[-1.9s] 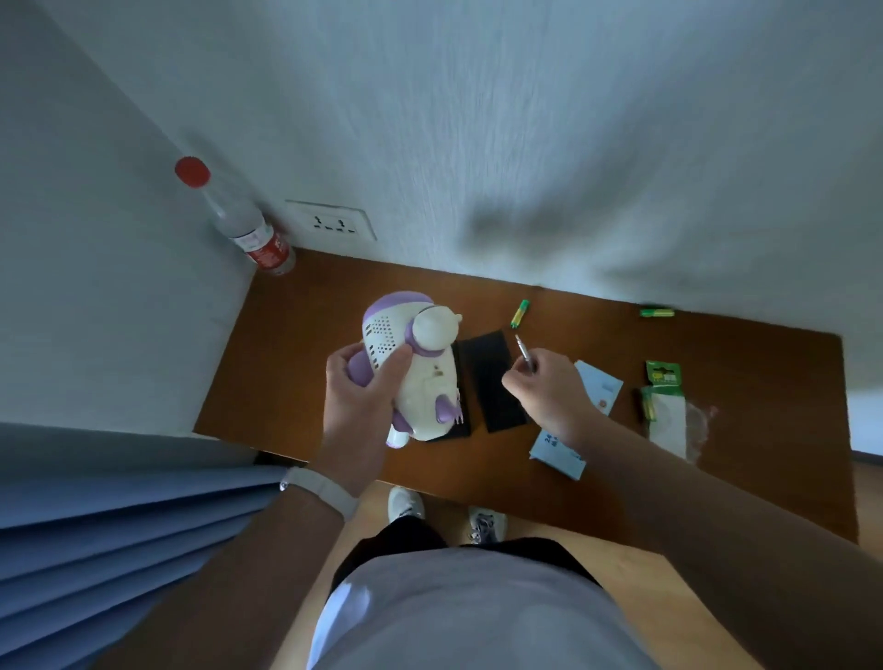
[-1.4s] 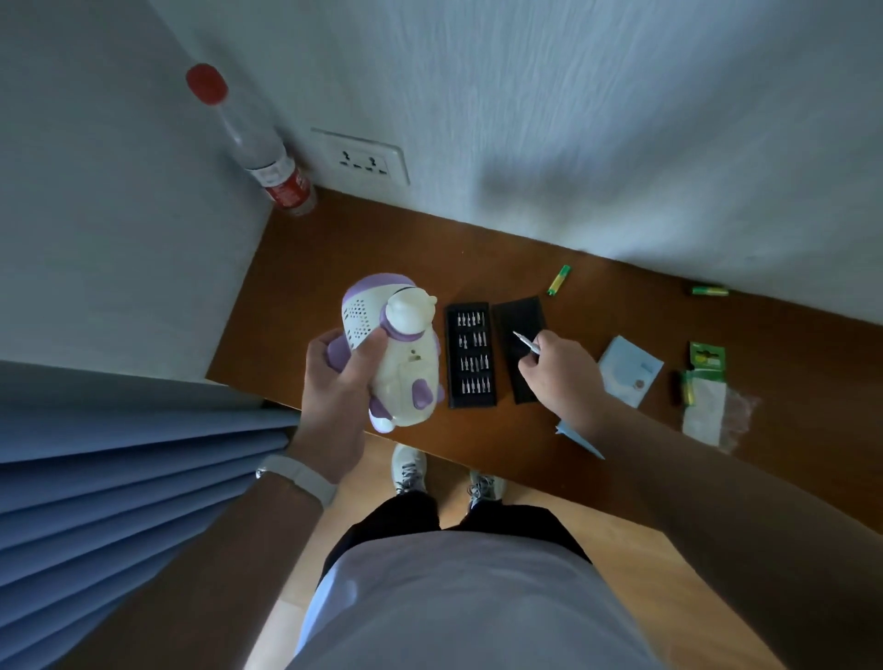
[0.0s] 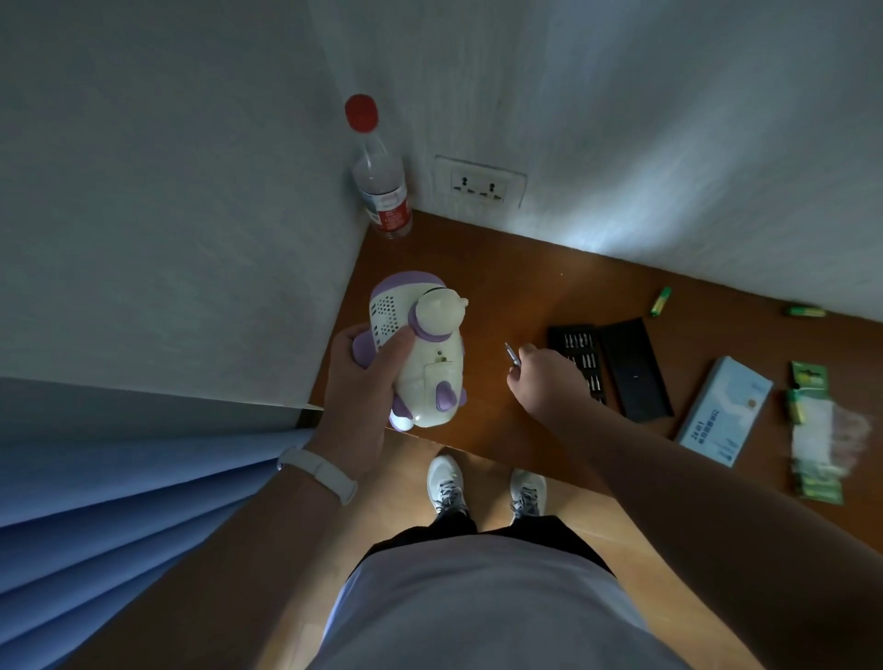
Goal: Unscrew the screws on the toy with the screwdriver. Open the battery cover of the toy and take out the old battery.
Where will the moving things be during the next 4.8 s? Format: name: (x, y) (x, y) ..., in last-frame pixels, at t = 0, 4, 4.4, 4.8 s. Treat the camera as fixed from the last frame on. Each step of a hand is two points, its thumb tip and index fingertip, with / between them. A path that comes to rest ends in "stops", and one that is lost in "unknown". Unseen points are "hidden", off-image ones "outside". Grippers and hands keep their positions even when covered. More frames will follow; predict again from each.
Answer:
white and purple toy: (418, 349) (742, 321) (665, 300) (606, 291)
silver screwdriver: (513, 356) (528, 378) stops
left hand: (411, 334)/(387, 324) (790, 381)/(657, 281) (726, 356)/(586, 273) (650, 321)/(531, 263)
right hand: (513, 363)/(523, 364) (807, 338)/(797, 241) (733, 356)/(670, 232) (649, 317)/(608, 254)

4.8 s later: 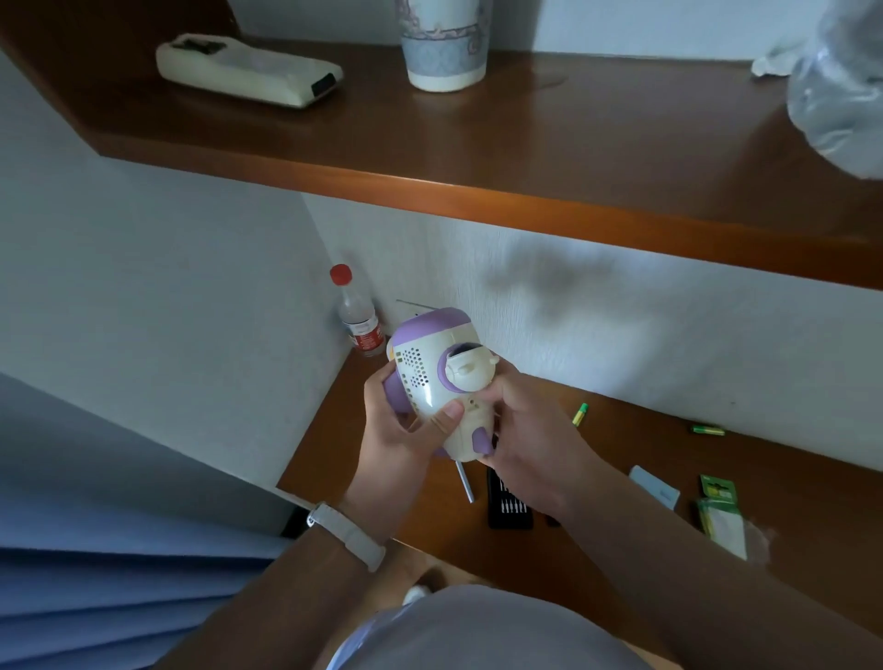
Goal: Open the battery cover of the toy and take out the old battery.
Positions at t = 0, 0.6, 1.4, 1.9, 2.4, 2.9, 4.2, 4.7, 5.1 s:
white and purple toy: (441, 381) (422, 362) (435, 366) (435, 379) (427, 374) (416, 354) (408, 374) (406, 385) (403, 391)
small white battery cover: hidden hidden hidden hidden hidden (455, 386) (448, 406) (448, 416) (442, 417)
left hand: (461, 400)/(409, 365) (440, 392)/(394, 344) (446, 395)/(411, 346) (451, 405)/(403, 361) (443, 391)/(398, 361) (436, 374)/(380, 339) (431, 393)/(376, 355) (432, 405)/(382, 367) (429, 410)/(378, 378)
right hand: (451, 394)/(446, 359) (447, 379)/(446, 340) (448, 388)/(459, 349) unknown

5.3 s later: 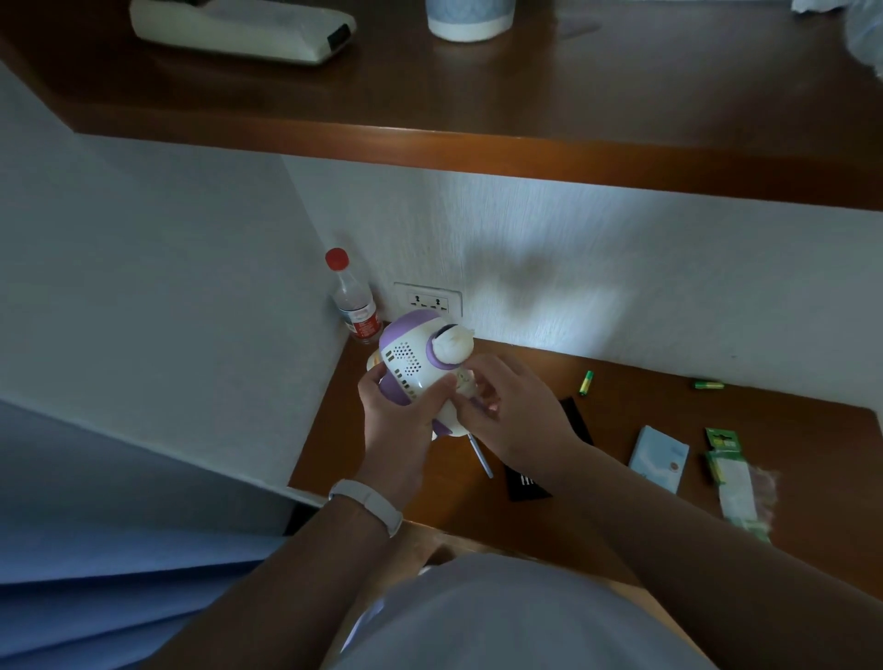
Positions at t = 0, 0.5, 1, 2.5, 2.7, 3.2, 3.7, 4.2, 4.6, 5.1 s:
white and purple toy: (424, 367) (422, 362) (421, 363) (378, 400) (366, 403) (372, 402) (387, 368) (487, 352) (534, 358) (541, 343)
small white battery cover: (466, 387) (464, 385) (468, 384) (477, 412) (468, 401) (466, 404) (461, 398) hidden hidden hidden
bunch of green batteries: hidden hidden hidden (396, 427) (384, 429) (390, 429) (403, 402) (501, 408) (509, 412) (517, 417)
left hand: (449, 381)/(392, 358) (450, 373)/(393, 350) (447, 372)/(392, 354) (377, 405)/(369, 388) (370, 405)/(360, 392) (373, 411)/(366, 394) (390, 369)/(383, 352) (510, 376)/(465, 316) (551, 383)/(507, 302) (567, 383)/(514, 288)
right hand: (452, 400)/(459, 368) (449, 397)/(454, 372) (452, 402)/(461, 369) (475, 396)/(470, 402) (466, 393)/(463, 400) (461, 393)/(463, 399) (483, 371)/(476, 372) (514, 368)/(480, 380) (534, 368)/(504, 359) (534, 364)/(514, 344)

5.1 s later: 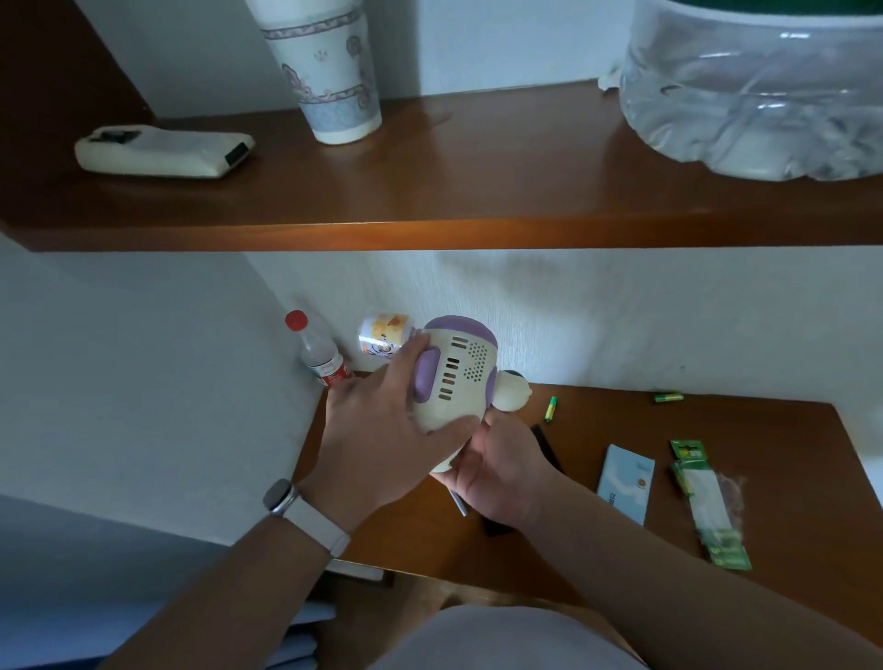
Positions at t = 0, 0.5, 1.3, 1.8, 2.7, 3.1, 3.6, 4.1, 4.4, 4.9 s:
white and purple toy: (451, 383) (446, 373) (437, 368) (452, 368) (451, 366) (447, 373) (415, 360) (391, 398) (383, 436) (385, 454)
bunch of green batteries: (451, 453) (464, 457) (454, 455) (456, 457) (461, 459) (456, 460) (443, 447) (454, 459) (461, 485) (462, 519)
left hand: (475, 417)/(425, 335) (471, 408)/(421, 337) (460, 406)/(412, 336) (465, 413)/(433, 335) (463, 419)/(424, 334) (466, 420)/(426, 343) (435, 403)/(391, 333) (385, 404)/(373, 378) (374, 437)/(373, 423) (377, 461)/(388, 443)
right hand: (465, 401)/(442, 384) (456, 406)/(441, 394) (439, 414)/(429, 402) (445, 399)/(432, 389) (449, 402)/(434, 392) (444, 395)/(430, 381) (425, 410)/(415, 406) (437, 433)/(427, 432) (447, 457)/(436, 460) (449, 489)/(434, 497)

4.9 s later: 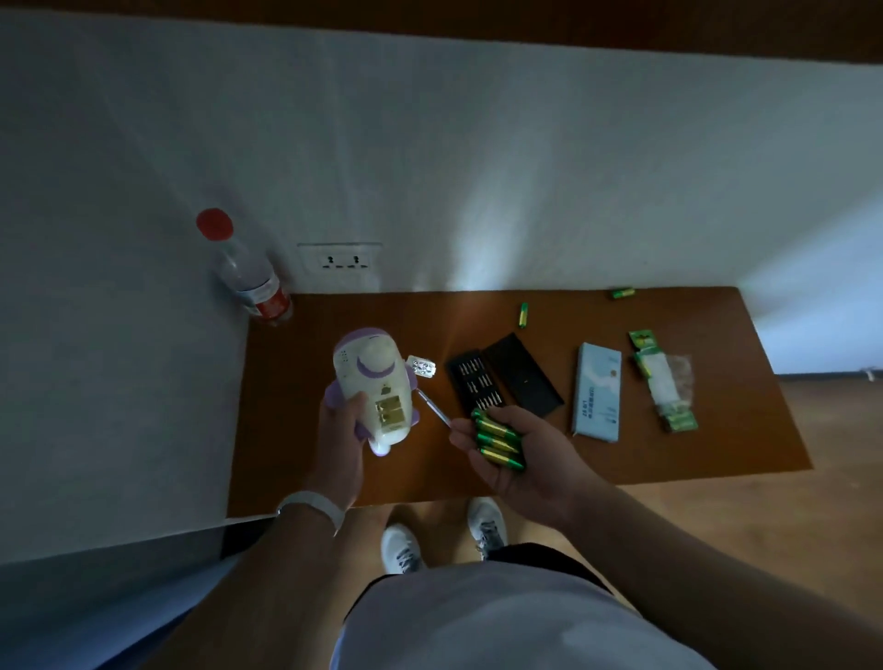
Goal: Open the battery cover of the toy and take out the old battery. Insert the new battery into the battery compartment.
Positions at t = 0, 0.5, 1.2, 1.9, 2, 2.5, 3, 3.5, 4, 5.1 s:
white and purple toy: (374, 387) (358, 396) stops
bunch of green batteries: (498, 441) (461, 454) (462, 466) (514, 446) (549, 441) (712, 432) (766, 438) (751, 414) (790, 374) (786, 388)
light blue box: (597, 392) (597, 392) (597, 392) (597, 392) (597, 392) (597, 392) (597, 388) (658, 361) (721, 349) (704, 362)
left hand: (370, 396)/(371, 374) (346, 411)/(340, 390) (337, 406)/(310, 391) (422, 410)/(406, 371) (475, 416)/(458, 374) (628, 406)/(603, 370) (627, 386)/(605, 363) (686, 378)/(671, 348) (732, 387)/(758, 323) (725, 397)/(773, 349)
right hand: (483, 412)/(454, 423) (449, 422)/(436, 437) (442, 435)/(454, 461) (501, 415)/(498, 433) (535, 408)/(536, 431) (696, 401)/(702, 420) (754, 404)/(749, 416) (741, 392)/(729, 395) (773, 336)/(761, 362) (769, 353)/(737, 370)

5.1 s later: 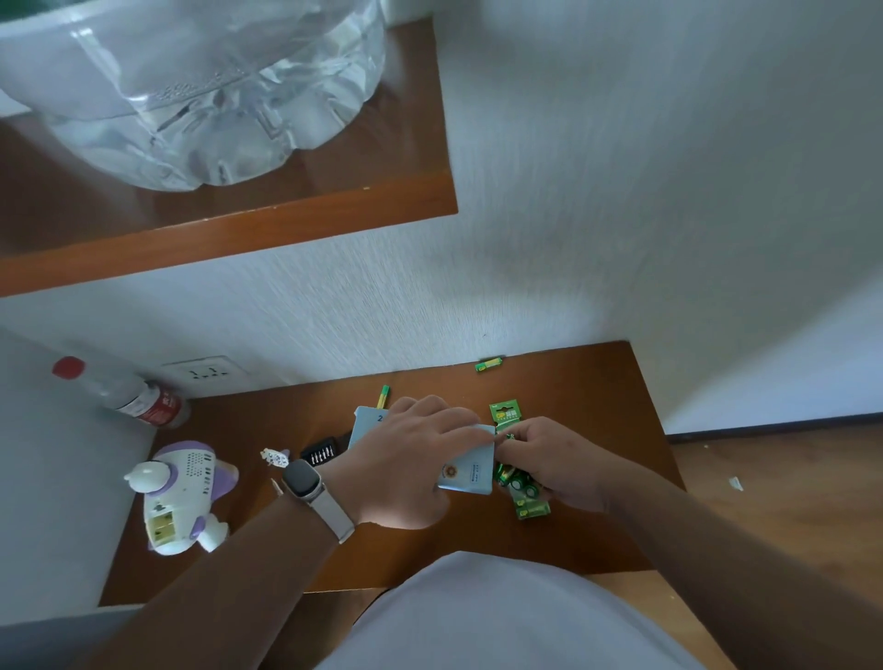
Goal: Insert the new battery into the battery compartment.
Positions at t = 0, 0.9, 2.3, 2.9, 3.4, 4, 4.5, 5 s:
bunch of green batteries: (515, 478) (533, 461) (516, 457) (520, 447) (532, 453) hidden hidden hidden
light blue box: (435, 452) (469, 450) (465, 471) (484, 477) (492, 491) (489, 493) (494, 473) (500, 454)
left hand: (442, 492)/(495, 435) (467, 489)/(499, 399) (480, 498)/(483, 404) (504, 509)/(493, 404) (516, 523)/(506, 420) (514, 534)/(505, 424) (522, 503)/(493, 404) (520, 487)/(502, 393)
right hand: (480, 440)/(472, 458) (498, 428)/(479, 447) (472, 430)/(461, 425) (512, 409)/(509, 408) (517, 422)/(513, 422) (497, 427)/(487, 437) (520, 410)/(518, 404) (538, 414)/(524, 429)

